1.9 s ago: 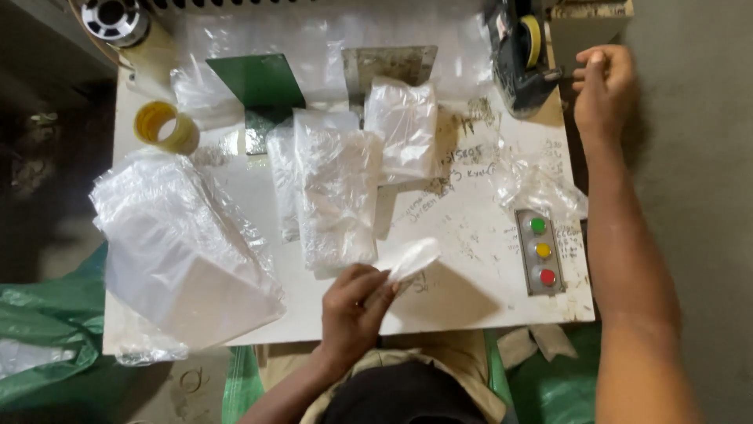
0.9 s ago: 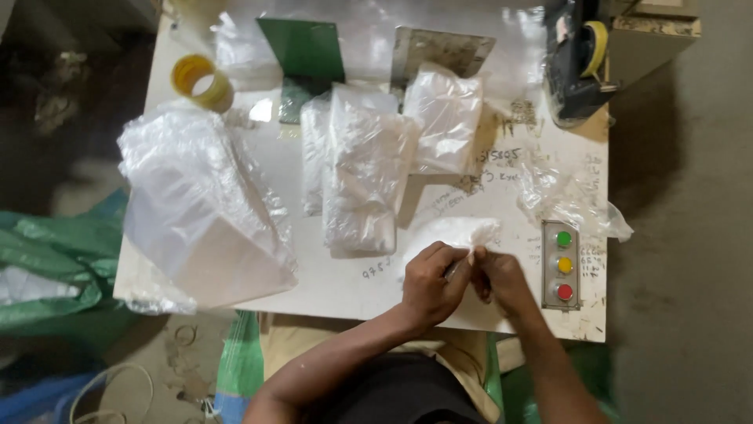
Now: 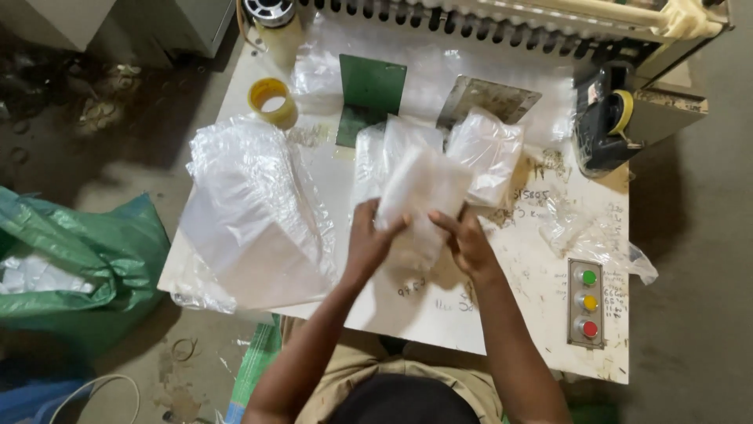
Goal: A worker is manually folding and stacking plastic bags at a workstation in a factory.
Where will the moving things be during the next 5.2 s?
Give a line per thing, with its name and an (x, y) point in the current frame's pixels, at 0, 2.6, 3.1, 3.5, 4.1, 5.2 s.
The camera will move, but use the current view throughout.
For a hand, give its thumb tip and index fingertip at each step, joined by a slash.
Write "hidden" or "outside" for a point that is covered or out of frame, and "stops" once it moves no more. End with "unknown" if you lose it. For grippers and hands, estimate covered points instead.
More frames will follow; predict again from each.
stack of clear plastic bags: (324, 73) (324, 73) (324, 73) (346, 39) (308, 16) (412, 293)
stack of clear plastic bags: (535, 94) (535, 94) (535, 94) (535, 90) (552, 80) (558, 187)
left hand: (414, 220)/(387, 202) (493, 338)/(495, 316) (307, 106)/(311, 126) (290, 14)/(326, 50) (323, 41)/(301, 42) (386, 253)/(402, 264)

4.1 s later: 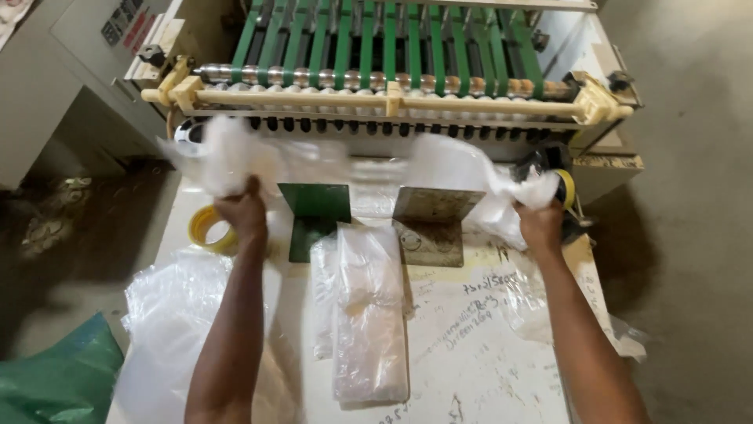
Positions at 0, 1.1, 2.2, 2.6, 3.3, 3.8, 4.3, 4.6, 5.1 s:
stack of clear plastic bags: (241, 159) outside outside outside outside outside outside outside (571, 409)
stack of clear plastic bags: (494, 183) (526, 297) stops
single clear plastic bag: hidden hidden hidden hidden outside (443, 423) (451, 415) (448, 401) outside
left hand: (261, 178)/(239, 181) outside (438, 401)/(408, 362) outside/(440, 400) outside (408, 400)/(442, 409) (437, 392)/(415, 410) (430, 379)/(433, 380) (425, 417)/(417, 398)
right hand: (509, 207)/(522, 192) (440, 395)/(396, 400) outside/(452, 414) outside/(479, 416) outside/(458, 414) outside outside outside outside/(519, 411)

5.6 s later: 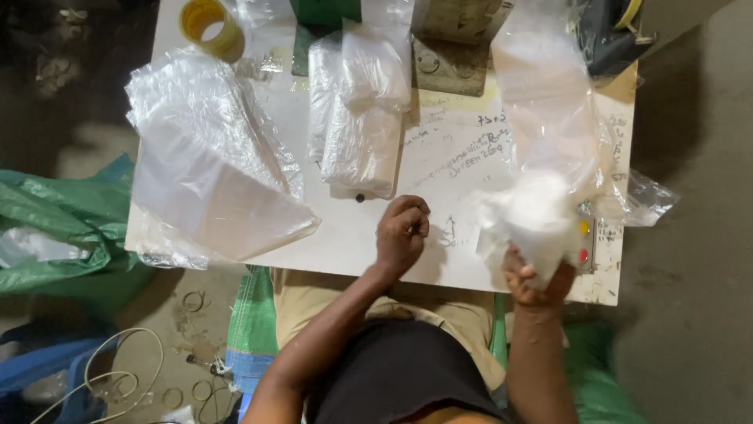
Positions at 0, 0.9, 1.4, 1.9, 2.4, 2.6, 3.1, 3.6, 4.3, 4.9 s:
stack of clear plastic bags: (535, 226) (508, 250) (501, 233) (478, 200) (485, 179) (420, 191) (393, 215) stops
stack of clear plastic bags: (547, 106) (547, 106) (547, 106) (547, 106) (547, 106) (547, 106) (554, 125) (489, 190) (491, 208) (605, 71)
single clear plastic bag: (459, 236) (467, 231) (492, 221) (465, 196) (492, 199) (434, 202) (418, 225) stops
left hand: (432, 217)/(426, 225) (452, 221)/(443, 207) (450, 215)/(472, 204) (491, 250)/(495, 245) (491, 293)/(504, 292) (471, 261)/(482, 226) (424, 231)/(417, 189) (488, 148)/(484, 151) (472, 159)/(459, 163) (544, 145)/(544, 109)
right hand: (565, 248)/(532, 225) (530, 266)/(512, 247) (485, 244)/(494, 224) (506, 229)/(499, 218) (497, 233)/(519, 204) (448, 227)/(479, 193) (569, 94)/(596, 93) (505, 164)/(512, 145) (542, 205)/(523, 206) (560, 160)/(579, 126)

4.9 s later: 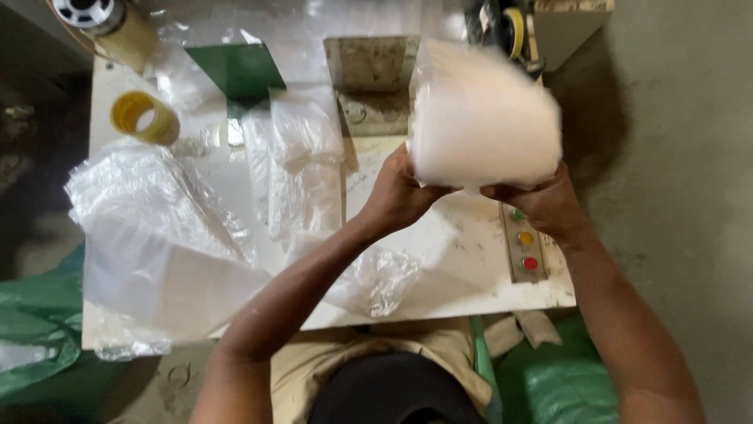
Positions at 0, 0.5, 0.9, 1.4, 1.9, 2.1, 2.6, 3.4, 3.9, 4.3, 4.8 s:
stack of clear plastic bags: (347, 271) (347, 271) (347, 271) (319, 302) (357, 344) (372, 359) (351, 329) (406, 309) (401, 319) (415, 286) (424, 270)
stack of clear plastic bags: (485, 120) (440, 217) (438, 202) (375, 278) (360, 278) (390, 306) (382, 285) (413, 285) (435, 284) (447, 259) (458, 251)
single clear plastic bag: (371, 279) (371, 279) (371, 279) (322, 315) (355, 351) (367, 364) (350, 336) (406, 322) (404, 328) (417, 293) (425, 280)
single clear plastic bag: hidden hidden hidden hidden hidden hidden (163, 294) (371, 284) (364, 283) (395, 301) (383, 255)
left hand: (455, 188)/(447, 157) (411, 230)/(400, 239) (400, 212)/(371, 206) (351, 299)/(328, 275) (332, 308)/(318, 290) (354, 328)/(344, 297) (205, 300)/(204, 304) (342, 277)/(368, 264) (369, 284)/(359, 284) (377, 270)/(376, 252) (406, 280)/(403, 283)
right hand: (475, 196)/(485, 164) (465, 266)/(495, 216) (437, 237)/(443, 229) (374, 302)/(382, 281) (369, 303)/(402, 256) (393, 309)/(415, 262) (379, 311)/(385, 273) (428, 331)/(420, 299) (453, 333)/(447, 285) (452, 271)/(443, 263) (441, 278)/(451, 266)

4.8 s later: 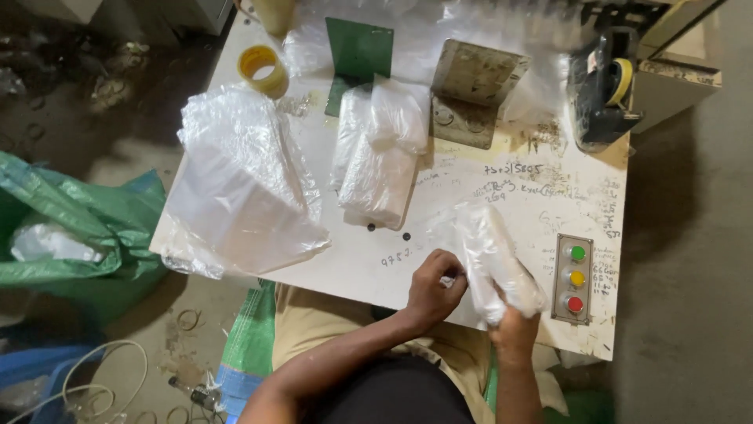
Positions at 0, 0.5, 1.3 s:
stack of clear plastic bags: (479, 269) (478, 244) (470, 251)
stack of clear plastic bags: (512, 265) (502, 239) (481, 249)
single clear plastic bag: (447, 241) (490, 252) (489, 253)
left hand: (461, 271)/(460, 272) (493, 324)/(493, 321) (456, 264)/(469, 239)
right hand: (491, 283)/(502, 276) (479, 276)/(481, 269) (502, 231)/(501, 193)

